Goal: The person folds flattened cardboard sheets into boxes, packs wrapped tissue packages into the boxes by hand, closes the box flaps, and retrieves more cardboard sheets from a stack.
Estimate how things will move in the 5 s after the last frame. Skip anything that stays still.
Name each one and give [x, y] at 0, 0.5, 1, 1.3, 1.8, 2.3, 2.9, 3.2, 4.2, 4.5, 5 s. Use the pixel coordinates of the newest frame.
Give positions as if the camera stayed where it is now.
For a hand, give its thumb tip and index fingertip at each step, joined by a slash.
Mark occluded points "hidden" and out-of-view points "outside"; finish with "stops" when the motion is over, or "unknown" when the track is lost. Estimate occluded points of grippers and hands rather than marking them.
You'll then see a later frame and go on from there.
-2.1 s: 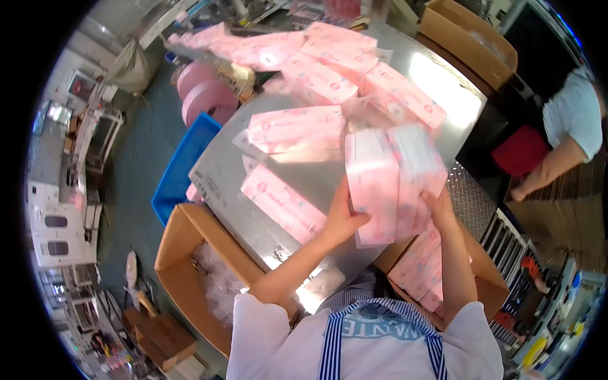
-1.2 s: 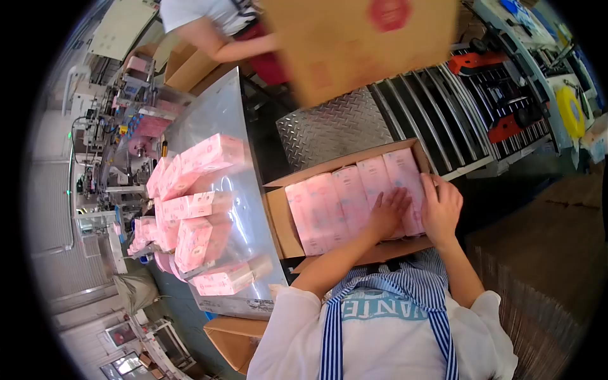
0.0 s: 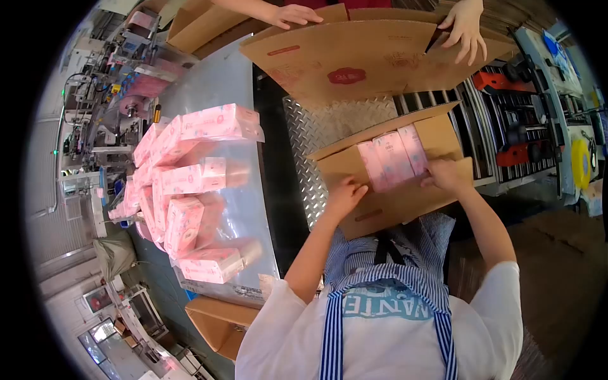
brown cardboard box: [391, 173] [398, 176] [459, 132] [487, 118] [508, 114] [521, 109] [533, 120] [533, 120] hidden hidden hidden
left hand: [367, 195]/[359, 184] [352, 201]/[339, 196] [422, 159]/[410, 152] [455, 116]/[435, 104] [490, 114]/[470, 94] [507, 148]/[501, 140] [349, 199]/[346, 197] [400, 205]/[397, 204] [467, 232]/[467, 224] [503, 272]/[517, 246] [361, 239]/[350, 235]
right hand: [426, 187]/[429, 173] [423, 171]/[430, 148] [491, 100]/[497, 87] [513, 102]/[521, 92] [505, 130]/[513, 113] [522, 133]/[523, 118] [541, 205]/[549, 194] unknown

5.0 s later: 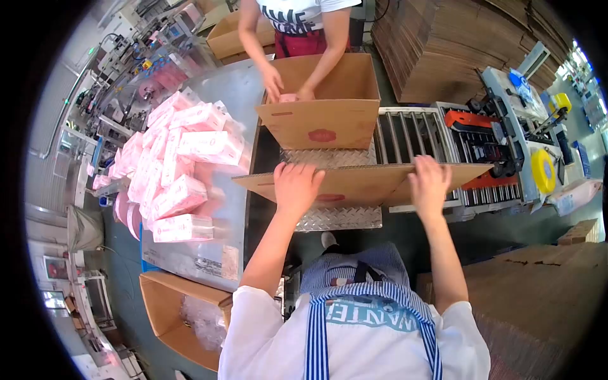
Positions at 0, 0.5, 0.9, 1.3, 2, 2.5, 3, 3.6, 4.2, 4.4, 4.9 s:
brown cardboard box: [363, 184] [352, 173] [343, 174] [359, 170] [356, 175] [320, 175] [347, 166] [363, 186] [319, 184] stops
three pink tissue packs: hidden hidden hidden hidden hidden [173, 206] [173, 206] [173, 206] [174, 214] [171, 210] [180, 223]
left hand: [320, 174]/[312, 171] [309, 145]/[297, 147] [258, 141]/[254, 141] [308, 137]/[311, 126] [343, 187]/[350, 178] [257, 159]/[251, 153] [290, 169]/[288, 172] [282, 194]/[277, 190] [165, 192]/[159, 190] [153, 197]/[149, 197] [165, 209]/[169, 212]
right hand: [419, 176]/[423, 161] [392, 191]/[395, 188] [436, 168]/[444, 172] [399, 210]/[400, 195] [372, 147]/[374, 131] [403, 180]/[394, 185] [387, 168]/[381, 155] [440, 181]/[439, 173] [276, 186]/[270, 165] [187, 238]/[175, 223] [189, 235]/[176, 228]

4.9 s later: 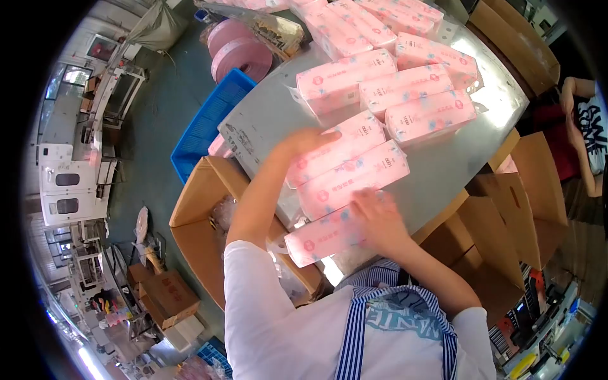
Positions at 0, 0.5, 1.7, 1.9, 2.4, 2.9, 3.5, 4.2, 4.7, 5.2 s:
three pink tissue packs: [350, 182] [336, 195] [464, 255] [453, 240] [438, 233] [450, 239] stops
pair of pink tissue packs: hidden hidden hidden hidden [392, 121] [359, 146] [366, 157] [502, 237] [496, 274] [474, 265]
left hand: [339, 140]/[329, 135] [318, 193]/[319, 142] [473, 235]/[458, 226] [448, 246]/[448, 218] [455, 223]/[457, 211] [340, 186]/[323, 147] [344, 172]/[340, 166] [462, 265]/[467, 227] [484, 280]/[482, 268] [331, 282]/[327, 276]
right hand: [365, 226]/[355, 204] [390, 236]/[398, 217] [489, 263]/[478, 260] [466, 254]/[465, 250] [446, 261]/[454, 254] [417, 135]/[418, 119] [390, 156]/[392, 132] [498, 274]/[515, 248] [485, 274]/[496, 261] [463, 264]/[470, 256]

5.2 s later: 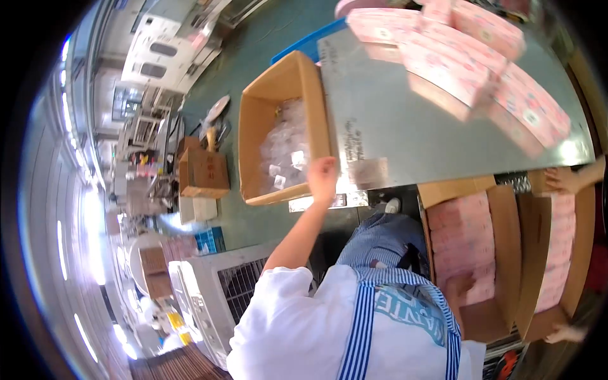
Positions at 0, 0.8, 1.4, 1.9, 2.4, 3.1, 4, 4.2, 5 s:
clear plastic bags: hidden [300, 167] [335, 146] [466, 235] [460, 229] hidden hidden hidden hidden
pair of pink tissue packs: [448, 65] [448, 65] [448, 65] [448, 65] [448, 65] [448, 65] [442, 81] [438, 103] [472, 264]
left hand: [332, 168]/[333, 161] [305, 170]/[303, 163] [332, 132]/[331, 123] [458, 231]/[462, 226] [465, 224]/[463, 227] [370, 164]/[371, 163] [423, 92]/[421, 79] [412, 111]/[407, 105] [468, 236]/[472, 220]
right hand: [460, 274]/[472, 273] [439, 207]/[439, 203] [371, 161]/[376, 149] [474, 246]/[474, 243] [464, 263]/[464, 259] [447, 282]/[446, 280] [471, 59]/[478, 62] [455, 71]/[460, 76] [468, 282]/[476, 280]

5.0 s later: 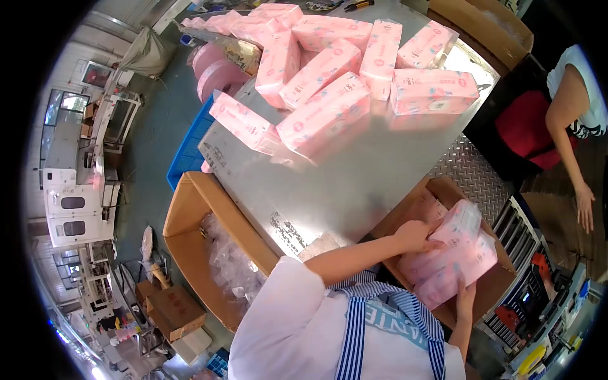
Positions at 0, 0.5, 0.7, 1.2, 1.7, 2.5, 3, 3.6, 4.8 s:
brown cardboard box: [447, 252] [447, 252] [447, 252] [447, 252] [447, 252] [447, 252] [447, 252] [464, 258] [471, 268]
pair of pink tissue packs: [454, 255] [423, 227] [420, 226] [422, 227] [422, 227] [422, 227] [422, 227] [443, 246] hidden
three pink tissue packs: [318, 81] [318, 81] [315, 87] [317, 134] [357, 150] [482, 281] [486, 283] [497, 284] hidden
left hand: [438, 246]/[431, 228] [412, 172]/[409, 170] [330, 69]/[307, 53] [303, 127]/[291, 101] [295, 133]/[309, 135] [452, 260]/[451, 252] [482, 258]/[487, 243] [447, 221]/[447, 206] [442, 249]/[434, 242]
right hand: [462, 273]/[466, 263] [434, 241]/[444, 234] [434, 224]/[448, 209] [385, 138]/[380, 136] [432, 163]/[430, 152] [496, 292]/[510, 290] [488, 308]/[496, 302] [495, 296]/[504, 289] [496, 284]/[504, 285]

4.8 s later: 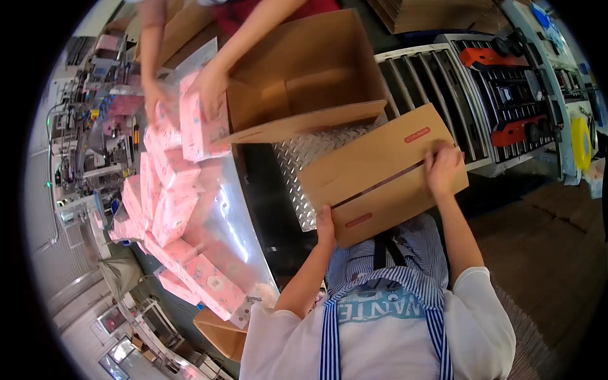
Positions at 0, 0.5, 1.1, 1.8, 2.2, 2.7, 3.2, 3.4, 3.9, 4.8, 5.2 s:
brown cardboard box: [384, 177] [464, 114] [502, 91] [539, 92] hidden hidden hidden hidden hidden hidden hidden
brown cardboard box: hidden hidden hidden hidden hidden hidden hidden hidden [442, 264] [393, 228] [394, 206]
left hand: [329, 206]/[327, 202] [421, 135]/[405, 132] [471, 92]/[445, 77] [397, 194]/[384, 186] [363, 206]/[365, 203] [437, 219]/[436, 217] [457, 219]/[456, 215] [516, 273]/[527, 231] [353, 255]/[341, 256] [372, 268]/[362, 268] [395, 286]/[382, 275]
right hand: [428, 157]/[438, 147] [497, 74]/[501, 77] [499, 99]/[508, 86] [525, 128]/[528, 115] unknown

